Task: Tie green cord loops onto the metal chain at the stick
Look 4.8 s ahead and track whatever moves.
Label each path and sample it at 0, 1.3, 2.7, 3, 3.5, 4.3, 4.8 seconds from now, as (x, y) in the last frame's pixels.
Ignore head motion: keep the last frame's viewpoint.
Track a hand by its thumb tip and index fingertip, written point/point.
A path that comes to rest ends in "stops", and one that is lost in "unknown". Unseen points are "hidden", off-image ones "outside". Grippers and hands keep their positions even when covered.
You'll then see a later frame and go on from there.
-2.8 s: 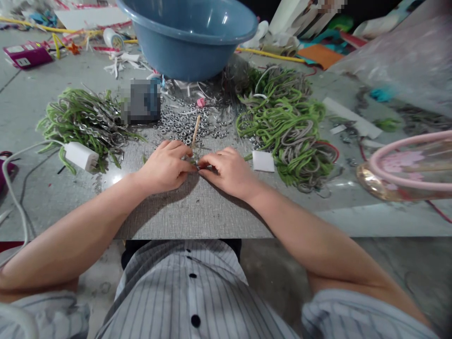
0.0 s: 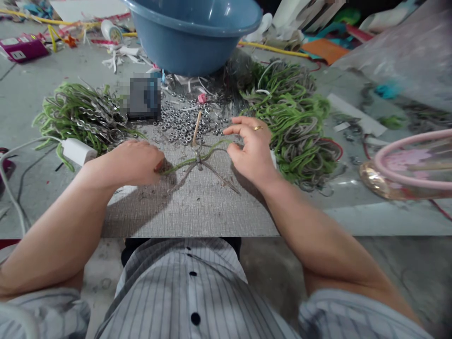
left hand: (151, 173)/(150, 172) (192, 145)/(185, 149) (196, 159)/(196, 160) (196, 162)/(197, 162) (193, 158)/(195, 163) (198, 161)/(200, 165) (196, 161)/(196, 167)
right hand: (233, 145)/(220, 133) (203, 160)/(202, 164) (204, 159)/(201, 154) (205, 158)/(204, 164) (208, 156)/(199, 144) (205, 158)/(207, 168) (202, 161)/(205, 168)

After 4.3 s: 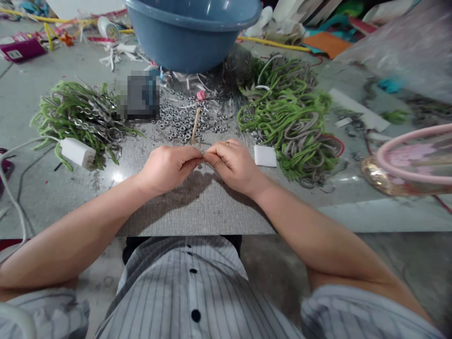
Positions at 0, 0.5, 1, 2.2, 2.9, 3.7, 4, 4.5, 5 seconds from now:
left hand: (197, 159)/(199, 163) (195, 160)/(195, 165) (186, 163)/(189, 167) (189, 164)/(189, 167) (193, 168)/(193, 164) (194, 167)/(194, 164) (194, 167)/(194, 164) (194, 167)/(195, 164) (197, 169)/(195, 163)
right hand: (203, 156)/(207, 166) (201, 159)/(204, 166) (202, 163)/(203, 164) (200, 166)/(199, 166) (202, 165)/(204, 170) (237, 161)/(238, 165) (236, 147)/(235, 144) (241, 146)/(231, 141) (219, 142)/(220, 132)

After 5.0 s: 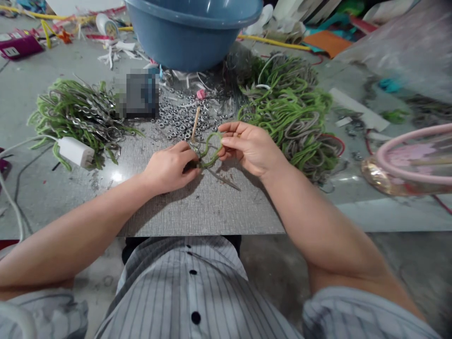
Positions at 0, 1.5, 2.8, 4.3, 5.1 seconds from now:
green cord: (208, 157) (205, 150) (200, 157) (200, 163) (191, 163)
left hand: (196, 169)/(194, 162) (203, 155)/(190, 171) (189, 167)/(191, 167) (191, 166)/(190, 168) (172, 163)/(171, 169)
right hand: (219, 141)/(220, 131) (202, 161)/(199, 166) (205, 166)/(204, 170) (201, 169)/(198, 164) (201, 169)/(199, 166)

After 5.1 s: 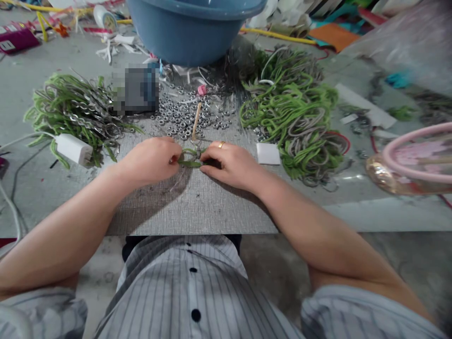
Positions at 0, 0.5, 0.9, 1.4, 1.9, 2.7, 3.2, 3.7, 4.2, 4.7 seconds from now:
green cord: (191, 161) (198, 160) (196, 160) (197, 160) (198, 161) (199, 160) (204, 161) stops
left hand: (171, 161)/(171, 167) (170, 162)/(169, 167) (177, 169)/(173, 163) (171, 161)/(168, 167) (155, 159)/(152, 167) (176, 151)/(180, 146) (197, 168)/(196, 161) (197, 167)/(194, 163) (197, 169)/(194, 165) (196, 171)/(194, 162)
right hand: (201, 167)/(199, 164) (223, 159)/(221, 162) (219, 162)/(215, 160) (222, 161)/(222, 166) (232, 162)/(233, 167) (230, 160)/(225, 156) (211, 164)/(210, 167) (212, 164)/(211, 167) (218, 160)/(217, 163) (223, 174)/(214, 174)

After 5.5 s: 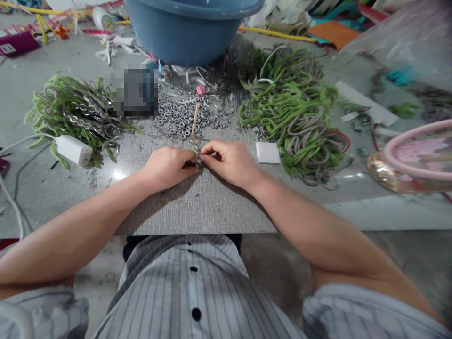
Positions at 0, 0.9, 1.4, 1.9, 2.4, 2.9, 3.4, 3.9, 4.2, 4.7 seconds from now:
green cord: (199, 162) (199, 159) (204, 160) (204, 162) (205, 161) (205, 159) (207, 156) (206, 156) (208, 149) (199, 157)
left hand: (194, 169)/(190, 167) (194, 166)/(194, 164) (194, 165)/(193, 163) (196, 167)/(192, 162) (205, 171)/(194, 158) (208, 173)/(193, 160) (207, 175)/(193, 160) (197, 154)/(191, 157) (189, 151)/(191, 159) (190, 153)/(194, 158)
right hand: (201, 158)/(200, 161) (202, 162)/(202, 167) (201, 166)/(201, 158) (203, 182)/(197, 150) (209, 167)/(201, 156) (211, 150)/(208, 154) (217, 142)/(213, 147) (216, 146)/(204, 148) (186, 180)/(176, 179) (199, 152)/(200, 156)

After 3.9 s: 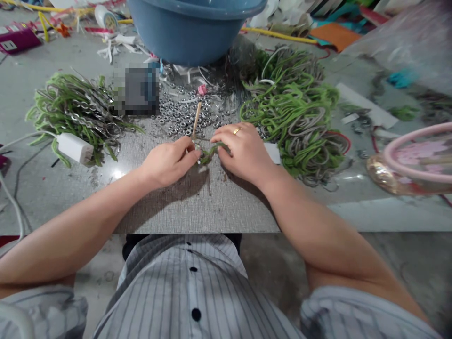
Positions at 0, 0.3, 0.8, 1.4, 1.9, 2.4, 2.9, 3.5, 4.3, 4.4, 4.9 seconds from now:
gray cord: (207, 175) (207, 175) (207, 176) (208, 176) (213, 184) (212, 188) (206, 184) stops
left hand: (198, 154)/(192, 157) (191, 150)/(192, 159) (192, 152)/(195, 158) (193, 157)/(194, 159) (193, 161)/(193, 162) (192, 163)/(194, 165) (193, 167)/(192, 169) (190, 167)/(191, 161) (196, 168)/(195, 147) (197, 170)/(194, 146) (201, 177)/(186, 141)
right hand: (218, 146)/(205, 148) (187, 179)/(177, 178) (200, 152)/(201, 155) (202, 153)/(201, 153) (201, 169)/(201, 167) (201, 170)/(200, 168) (203, 169)/(202, 166) (201, 168)/(200, 154) (201, 170)/(198, 151) (201, 168)/(198, 150) (198, 170)/(205, 144)

